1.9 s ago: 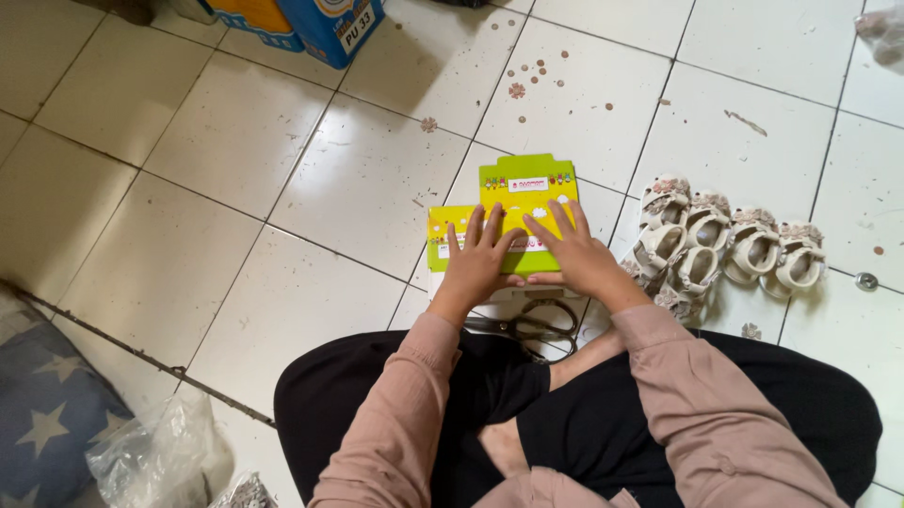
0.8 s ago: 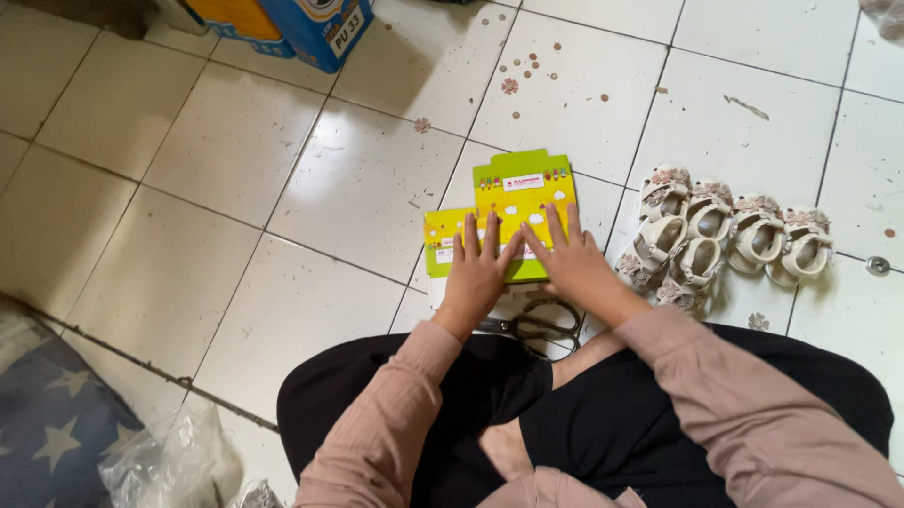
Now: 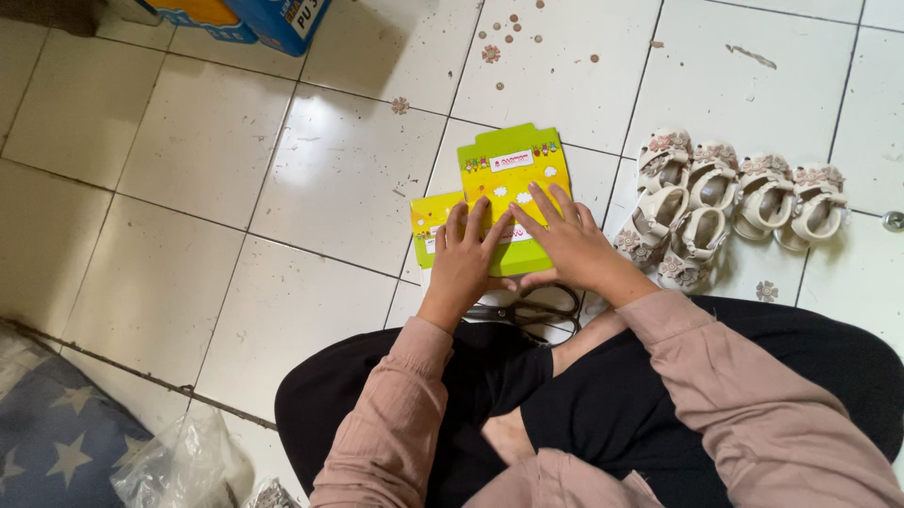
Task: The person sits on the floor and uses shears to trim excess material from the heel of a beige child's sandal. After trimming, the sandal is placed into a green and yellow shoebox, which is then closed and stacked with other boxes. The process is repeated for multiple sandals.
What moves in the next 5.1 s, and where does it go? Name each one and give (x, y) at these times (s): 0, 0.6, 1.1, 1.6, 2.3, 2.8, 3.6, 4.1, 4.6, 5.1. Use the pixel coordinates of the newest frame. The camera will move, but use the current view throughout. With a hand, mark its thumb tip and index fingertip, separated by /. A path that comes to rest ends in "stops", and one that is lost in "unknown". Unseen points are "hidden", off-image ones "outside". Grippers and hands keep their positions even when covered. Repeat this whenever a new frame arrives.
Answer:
green and yellow shoebox: (506, 240) (498, 240) (521, 240) outside outside outside hidden hidden hidden hidden
green and yellow shoebox: (511, 172) (511, 172) (511, 172) (511, 172) (511, 172) (511, 172) (524, 207) (529, 150) (489, 178) (518, 248)
left hand: (512, 287)/(507, 212) (509, 286)/(508, 222) (515, 284)/(499, 232) (499, 283)/(487, 248) (453, 267)/(439, 238) (455, 258)/(437, 228) (471, 255)/(436, 231) (511, 261)/(459, 222) (467, 243)/(466, 220) (510, 302)/(441, 219)
right hand: (524, 283)/(511, 205) (542, 260)/(515, 213) (518, 271)/(572, 219) outside outside outside (567, 243)/(580, 211) (573, 288)/(579, 208) (582, 227)/(569, 209) (496, 206)/(473, 200)

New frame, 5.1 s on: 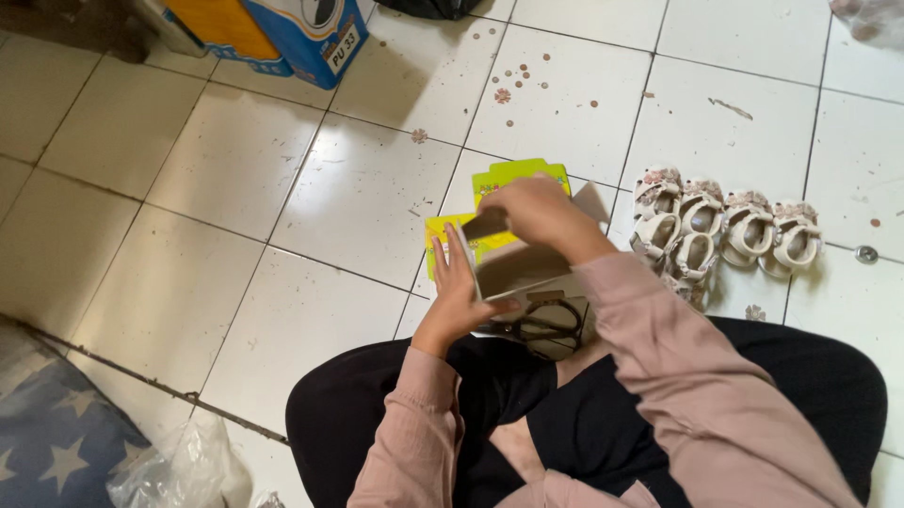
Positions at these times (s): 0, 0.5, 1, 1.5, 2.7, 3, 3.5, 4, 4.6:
green and yellow shoebox: (523, 254) (532, 266) (516, 261) (512, 264) (500, 240) (498, 237) (503, 236) (535, 252) (535, 252)
beige child's sandal: (651, 240) (651, 240) (651, 240) (651, 240) (651, 240) (651, 240) (644, 238) (666, 257) (670, 243)
beige child's sandal: (688, 265) (688, 265) (688, 265) (688, 265) (688, 265) (688, 265) (667, 279) (656, 299) (675, 289)
beige child's sandal: (792, 237) (792, 237) (792, 237) (792, 237) (792, 237) (792, 237) (792, 237) (792, 237) (829, 239)
left hand: (513, 305)/(454, 226) (492, 277)/(461, 230) (488, 258)/(464, 230) (483, 262)/(466, 236) (494, 278)/(463, 222) (501, 261)/(497, 249) (525, 246)/(524, 226) (556, 285)/(556, 261) (657, 322)/(636, 281)
right hand: (504, 214)/(484, 209) (560, 235)/(562, 190) (530, 263)/(565, 194) (539, 262)/(545, 228) (564, 256)/(565, 241) (680, 274)/(661, 240) (665, 250)/(662, 248) (688, 264)/(678, 263) (834, 260)/(826, 250)

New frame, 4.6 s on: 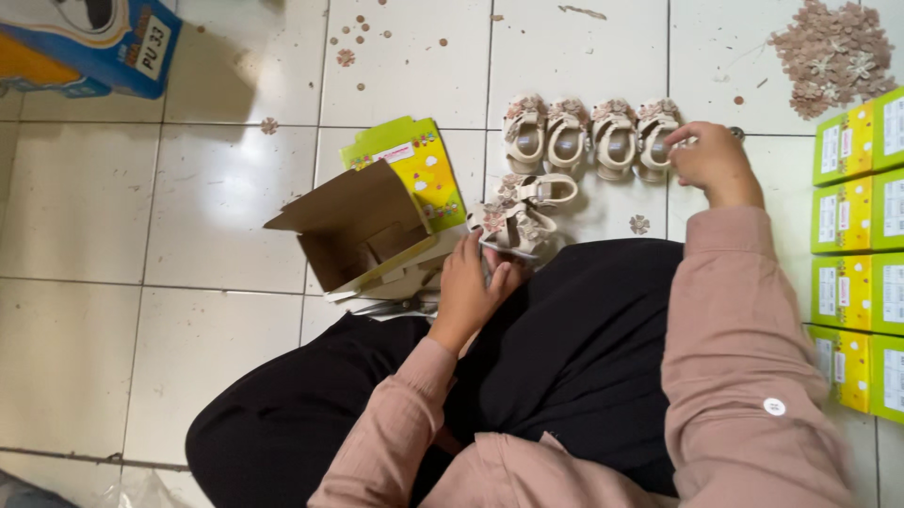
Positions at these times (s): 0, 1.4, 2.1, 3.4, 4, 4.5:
beige child's sandal: (513, 229) (562, 176) (411, 261) (330, 275) (341, 270) (304, 267)
beige child's sandal: (655, 137) (643, 172) (447, 257) (372, 231) (427, 223) (410, 224)
left hand: (507, 265)/(481, 228) (490, 225)/(480, 192) (354, 296)/(395, 264) (281, 278)/(319, 242) (296, 261)/(319, 239) (323, 272)/(319, 251)
right hand: (669, 155)/(663, 146) (603, 187)/(596, 177) (449, 292)/(462, 271) (396, 295)/(388, 255) (449, 255)/(454, 240) (436, 267)/(442, 251)

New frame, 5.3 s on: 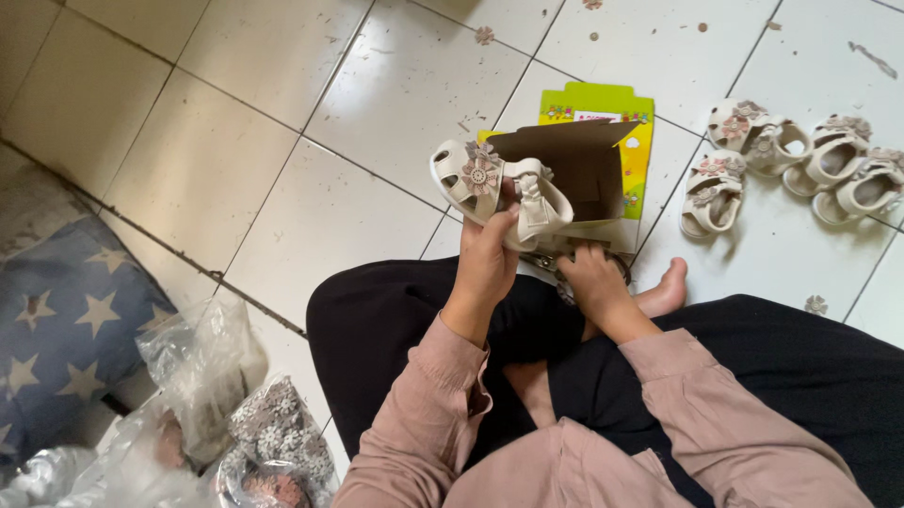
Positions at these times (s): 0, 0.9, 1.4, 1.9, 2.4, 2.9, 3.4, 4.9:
metal shears: (558, 271) (590, 245) (590, 251) (587, 250) (588, 253) (602, 271) (589, 269) (573, 269)
beige child's sandal: (497, 193) (482, 205) (481, 208) (478, 208) (478, 208) (510, 194) (519, 193) (464, 246)
left hand: (512, 210)/(510, 183) (516, 199)/(487, 169) (518, 203)/(494, 171) (516, 204)/(484, 173) (515, 205)/(484, 173) (458, 180)/(536, 161) (472, 180)/(547, 165) (458, 220)/(449, 217)
right hand: (574, 276)/(560, 264) (568, 280)/(602, 231) (568, 286)/(596, 235) (575, 272)/(601, 239) (569, 279)/(595, 246) (607, 288)/(598, 250) (590, 267)/(580, 254) (540, 198)/(543, 195)

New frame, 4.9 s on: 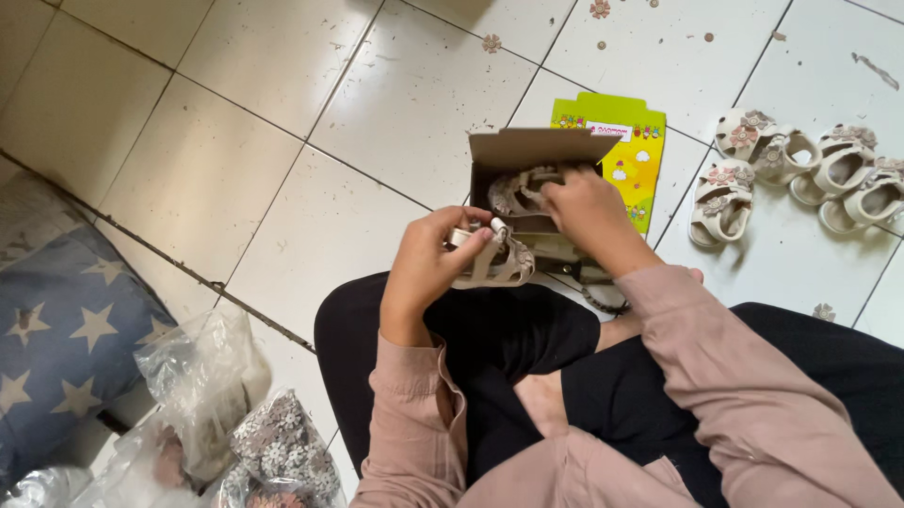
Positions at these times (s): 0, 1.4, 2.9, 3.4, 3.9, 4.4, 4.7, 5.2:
green and yellow shoebox: (534, 181) (549, 199) (570, 217) (582, 211) (580, 214) (584, 204) (768, 181) outside
beige child's sandal: (523, 195) (546, 186) hidden hidden hidden hidden hidden hidden
beige child's sandal: (490, 257) (546, 217) hidden hidden hidden hidden hidden hidden
left hand: (485, 231)/(474, 228) (486, 218)/(495, 169) (522, 230)/(502, 202) (568, 255)/(571, 200) (561, 265)/(571, 200) (578, 255)/(571, 201) (597, 267)/(580, 208) (526, 234)/(522, 200)
right hand: (558, 206)/(561, 203) (584, 234)/(553, 213) (590, 238)/(586, 188) (587, 254)/(580, 191) (590, 257)/(573, 195) (581, 238)/(645, 193) (784, 275)/(760, 227) outside

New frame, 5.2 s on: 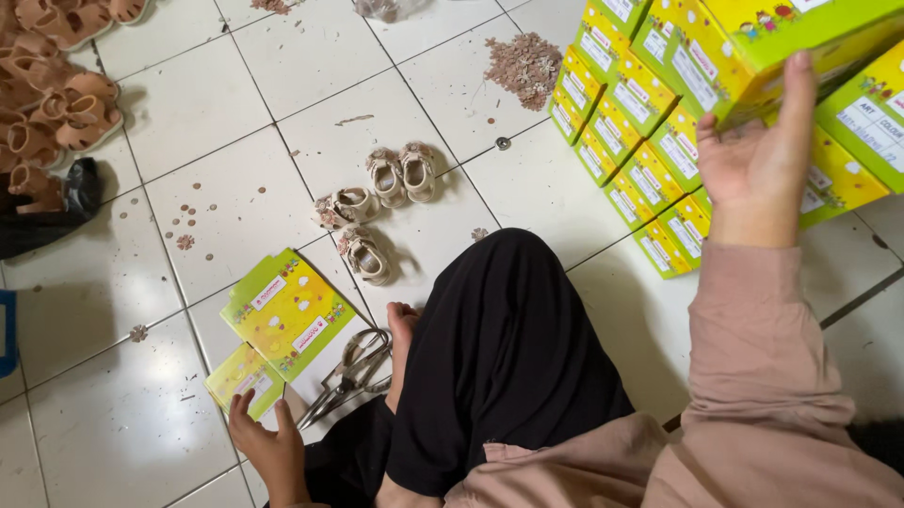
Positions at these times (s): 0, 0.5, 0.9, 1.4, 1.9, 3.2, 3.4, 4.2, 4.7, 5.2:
green and yellow shoebox: (290, 322) (290, 322) (290, 322) (283, 326) (282, 320) (258, 372) (265, 385) (303, 363) (293, 376) (270, 341)
left hand: (280, 403)/(245, 392) (274, 408)/(242, 399) (272, 409)/(240, 400) (278, 408)/(247, 407) (275, 393)/(230, 396) (288, 399)/(181, 402) (269, 395)/(199, 398) (261, 389)/(242, 385) (248, 403)/(228, 401) (292, 375)/(197, 362)
right hand: (796, 73)/(776, 60) (762, 145)/(784, 73) (753, 122)/(792, 57) (342, 321)/(340, 307) (344, 309)/(339, 289) (201, 369)/(192, 367) (224, 353)/(208, 347) (279, 326)/(292, 316) (298, 350)/(291, 316) (297, 350)/(305, 332)

